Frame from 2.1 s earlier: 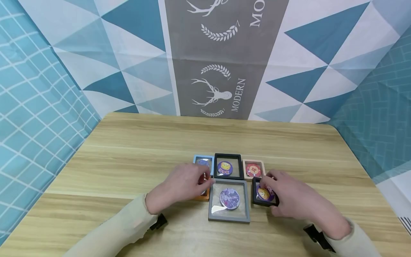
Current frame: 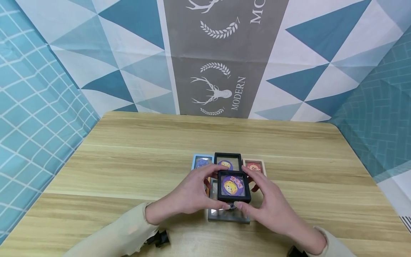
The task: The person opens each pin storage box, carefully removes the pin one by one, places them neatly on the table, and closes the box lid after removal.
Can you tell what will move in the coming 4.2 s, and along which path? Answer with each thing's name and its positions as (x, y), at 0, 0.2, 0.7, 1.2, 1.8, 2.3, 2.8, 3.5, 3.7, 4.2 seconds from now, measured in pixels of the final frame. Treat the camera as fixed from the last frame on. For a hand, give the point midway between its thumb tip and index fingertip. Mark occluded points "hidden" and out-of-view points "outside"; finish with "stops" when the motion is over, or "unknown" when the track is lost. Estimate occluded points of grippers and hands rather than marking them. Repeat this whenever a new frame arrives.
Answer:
right hand: (235, 186) (236, 186) (238, 182) (239, 181) (245, 179) (234, 191) (236, 196) (243, 190) stops

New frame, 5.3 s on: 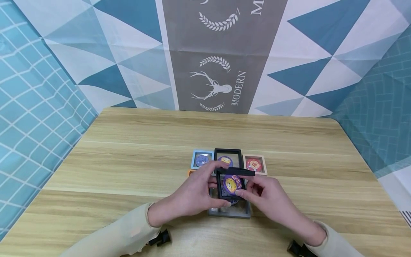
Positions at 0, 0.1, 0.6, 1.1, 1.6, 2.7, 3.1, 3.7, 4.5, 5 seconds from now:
small black pin box: (233, 183) (233, 184) (233, 183) (232, 182) (226, 176) (223, 172) (223, 172) (225, 174) (230, 179) (233, 179)
purple pin with yellow character: (233, 184) (233, 184) (234, 184) (238, 185) (240, 185) (230, 222) (231, 225) stops
left hand: (226, 187) (226, 187) (225, 186) (225, 185) (220, 178) (216, 173) (217, 172) (218, 175) (218, 187) (223, 174)
right hand: (236, 192) (236, 191) (241, 188) (244, 189) (245, 193) (234, 227) (236, 231) (242, 204) (239, 176) (240, 175)

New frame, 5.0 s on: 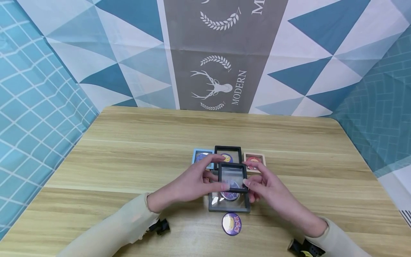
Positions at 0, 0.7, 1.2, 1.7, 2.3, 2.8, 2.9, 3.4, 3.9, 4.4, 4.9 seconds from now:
small black pin box: (233, 177) (233, 180) (252, 190) (264, 187) stops
large gray pin box: (229, 196) (229, 196) (229, 196) (229, 196) (229, 196) (229, 191) (229, 191) (229, 188) (235, 179) (237, 176) (238, 175)
lavender pony pin: (230, 191) (230, 191) (230, 191) (230, 191) (230, 191) (229, 189) (229, 189) (229, 185) (235, 176) (236, 172) (236, 171)
left hand: (224, 173) (221, 172) (225, 185) (219, 197) (217, 199) (216, 197) (216, 196) (216, 190) (218, 181) (218, 176) (220, 175)
right hand: (240, 174) (240, 176) (252, 181) (267, 181) (267, 185) (265, 180) (265, 180) (267, 172) (250, 166) (245, 172) (245, 171)

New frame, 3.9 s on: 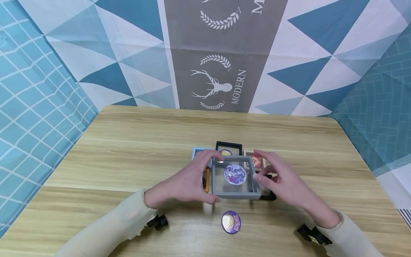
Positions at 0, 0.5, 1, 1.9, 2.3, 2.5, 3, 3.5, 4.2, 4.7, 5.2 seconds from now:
large gray pin box: (235, 177) (237, 173) (238, 173) (238, 174) (235, 176) (233, 178) (229, 180) (232, 183) (234, 192) stops
lavender pony pin: (235, 174) (236, 170) (236, 169) (237, 170) (233, 172) (232, 175) (228, 180) (230, 182) (234, 194) (230, 196) (234, 196)
left hand: (218, 180) (218, 175) (219, 174) (220, 179) (218, 170) (216, 165) (209, 157) (213, 160) (219, 168) stops
right hand: (250, 165) (245, 171) (245, 170) (244, 171) (242, 172) (241, 176) (242, 176) (239, 185) (238, 193) (234, 194) (237, 196)

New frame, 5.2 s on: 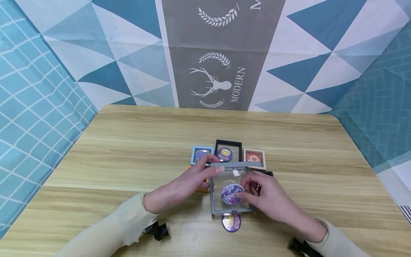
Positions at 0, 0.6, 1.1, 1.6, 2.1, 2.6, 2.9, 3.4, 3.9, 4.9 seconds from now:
large gray pin box: (231, 189) (223, 181) (224, 180) (223, 180) (229, 176) (230, 173) (230, 173) (231, 175) (234, 169) (232, 173)
lavender pony pin: (233, 194) (247, 196) (257, 220) (258, 223) stops
left hand: (217, 166) (211, 157) (210, 157) (210, 158) (212, 162) (214, 167) (215, 170) (217, 175) (210, 158) (213, 167)
right hand: (236, 195) (247, 191) (251, 214) (251, 215) (249, 171) (250, 167) (248, 168) (248, 172) (251, 168) (249, 180)

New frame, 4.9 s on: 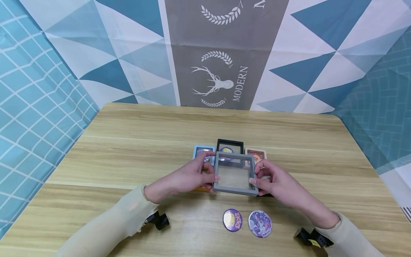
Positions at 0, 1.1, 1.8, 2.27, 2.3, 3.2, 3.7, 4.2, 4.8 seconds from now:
large gray pin box: (235, 173) (236, 184) (234, 189) (234, 195) stops
orange pin box: (202, 183) (202, 183) (200, 180) (210, 181) (213, 180) (236, 182) (238, 180) (238, 182) (242, 181)
left hand: (215, 166) (199, 176) (188, 183) (198, 182) (200, 182) (224, 183) (225, 181) stops
right hand: (251, 180) (249, 184) (248, 187) (247, 185) (246, 184) (236, 180) stops

